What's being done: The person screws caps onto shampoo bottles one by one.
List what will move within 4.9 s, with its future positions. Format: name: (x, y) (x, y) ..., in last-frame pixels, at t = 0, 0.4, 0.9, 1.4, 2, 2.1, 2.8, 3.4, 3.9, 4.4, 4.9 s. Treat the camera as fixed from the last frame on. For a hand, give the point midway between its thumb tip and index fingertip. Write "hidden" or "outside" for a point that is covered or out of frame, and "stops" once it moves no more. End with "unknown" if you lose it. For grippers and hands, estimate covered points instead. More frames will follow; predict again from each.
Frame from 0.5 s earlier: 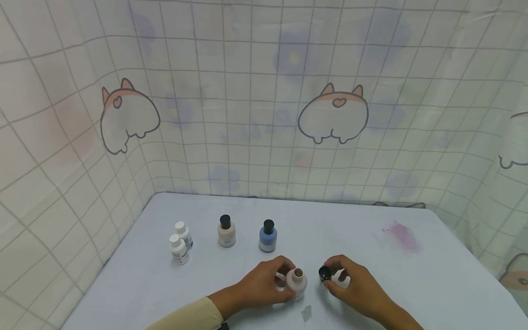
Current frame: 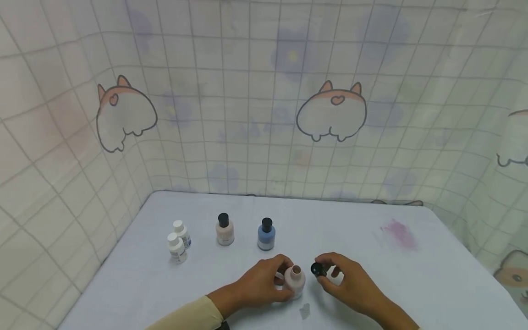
black bottle cap: (317, 269) (313, 269) (310, 271) (310, 267) (302, 266) (301, 266) (298, 268) stops
right hand: (313, 268) (310, 267) (306, 268) (304, 265) (297, 261) (296, 262) stops

